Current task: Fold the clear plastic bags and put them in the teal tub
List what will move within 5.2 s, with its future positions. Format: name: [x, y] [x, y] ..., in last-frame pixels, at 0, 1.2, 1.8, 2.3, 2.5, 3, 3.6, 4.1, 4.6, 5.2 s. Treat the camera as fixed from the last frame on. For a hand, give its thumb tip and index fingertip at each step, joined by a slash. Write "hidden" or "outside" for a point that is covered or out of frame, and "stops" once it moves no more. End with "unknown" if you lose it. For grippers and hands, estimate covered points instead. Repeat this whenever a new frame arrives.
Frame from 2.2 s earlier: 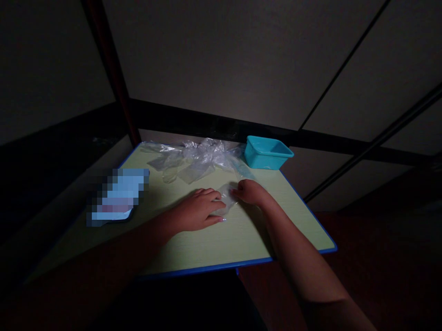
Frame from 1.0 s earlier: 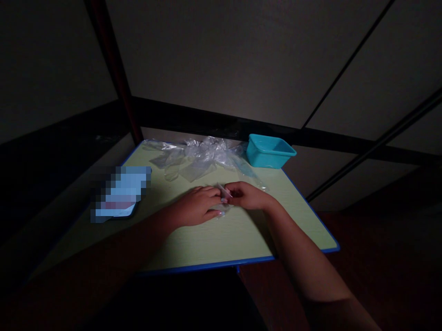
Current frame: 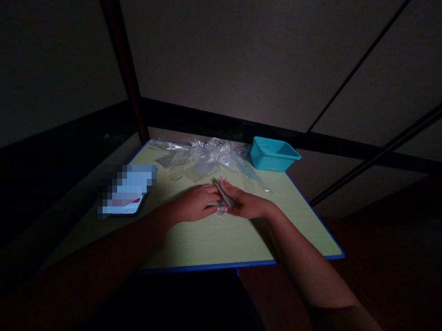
left hand: [221, 208]/[229, 204] [212, 185]/[209, 192] [218, 195]/[213, 201] [218, 201]/[214, 202] [217, 200]/[215, 199] [218, 204]/[214, 193] [218, 207]/[212, 192] [219, 207]/[211, 190] stops
right hand: [223, 212]/[217, 181] [225, 208]/[213, 190] [217, 222]/[215, 187] [230, 192]/[225, 190] [226, 201]/[222, 199] [225, 184]/[223, 183] [225, 181]/[227, 177] [224, 181]/[225, 179] [225, 177]/[223, 179] [233, 170]/[224, 184]

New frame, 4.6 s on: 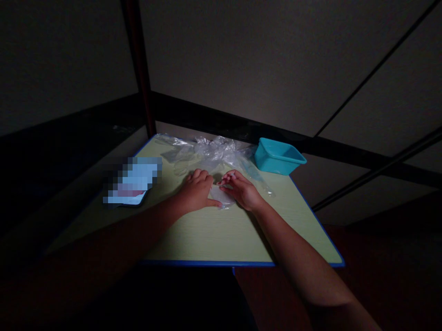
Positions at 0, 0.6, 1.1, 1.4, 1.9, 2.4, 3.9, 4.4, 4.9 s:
clear plastic bag: [222, 196] [220, 195] [219, 197] [220, 196] [221, 197] [224, 197] [219, 194] [222, 185] [220, 187]
left hand: [219, 204]/[212, 188] [219, 205]/[211, 187] [219, 205]/[211, 187] [224, 201]/[219, 190] [220, 201]/[217, 191] [219, 207]/[217, 204] [217, 181]/[211, 190] [216, 175]/[212, 183] [215, 172]/[211, 184]
right hand: [228, 175]/[227, 177] [238, 168]/[227, 182] [240, 170]/[224, 189] [237, 172]/[222, 191] [236, 180]/[234, 189] [228, 198]/[233, 201] [223, 193]/[229, 192] [228, 174]/[222, 183] [227, 174]/[221, 190]

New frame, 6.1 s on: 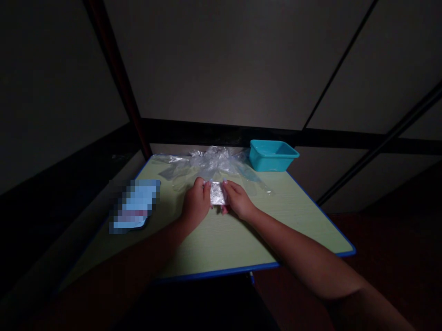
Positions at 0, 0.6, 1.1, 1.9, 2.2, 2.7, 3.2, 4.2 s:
left hand: [209, 184]/[208, 191] [211, 184]/[209, 193] [219, 183]/[220, 192] [226, 201]/[221, 207] [225, 201]/[217, 210] [218, 190]/[213, 202] stops
right hand: [221, 180]/[219, 192] [224, 179]/[226, 193] [224, 181]/[228, 194] [226, 181]/[229, 193] [225, 183]/[227, 194] [222, 185]/[225, 195] [222, 185]/[226, 195] [228, 183]/[229, 190]

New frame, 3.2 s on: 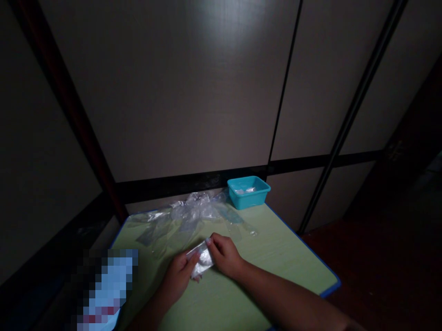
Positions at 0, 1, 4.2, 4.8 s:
clear plastic bag: [200, 259] [205, 256] [247, 192] [243, 191]
left hand: [203, 253]/[201, 263] [201, 252]/[200, 266] [189, 245]/[199, 261] [173, 240]/[189, 239]
right hand: [207, 241]/[212, 251] [211, 238]/[214, 245] [230, 182]/[230, 178] [203, 197]/[201, 197]

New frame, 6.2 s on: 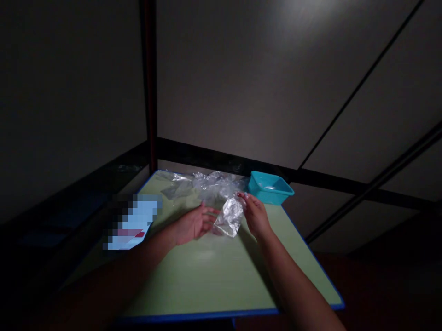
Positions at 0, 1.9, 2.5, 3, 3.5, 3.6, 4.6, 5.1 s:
clear plastic bag: [229, 216] [214, 214] [216, 222] [212, 231] [215, 221] [216, 219] [218, 217] [215, 221]
left hand: [208, 202]/[219, 214] [208, 204]/[209, 206] [209, 205]/[219, 217] [213, 217]/[213, 213] [209, 208]/[209, 205] [209, 209]/[209, 205] [208, 210]/[207, 209] [207, 210]/[201, 207]
right hand: [245, 196]/[239, 196] [226, 212]/[228, 215] [231, 213]/[231, 215] [226, 220]/[222, 219] [230, 210]/[233, 212] [232, 209]/[234, 211] [237, 203]/[242, 207] [230, 219]/[228, 218]

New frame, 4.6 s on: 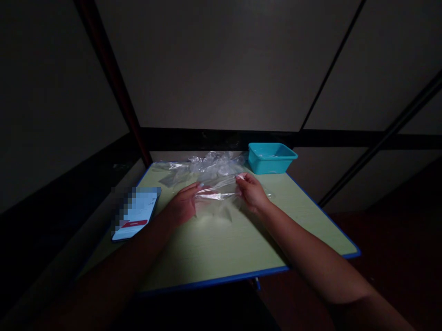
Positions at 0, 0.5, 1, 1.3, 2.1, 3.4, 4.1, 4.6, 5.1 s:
clear plastic bag: [217, 193] [213, 196] [219, 191] [219, 194] [210, 192] [217, 191] [217, 192] [216, 187] [225, 201]
right hand: [234, 176]/[240, 180] [226, 192]/[226, 192] [237, 173]/[241, 179] [230, 181]/[234, 183] [226, 184]/[227, 179] [239, 177]/[243, 176] [232, 182]/[232, 178] [228, 183]/[233, 184] [228, 198]/[222, 185]

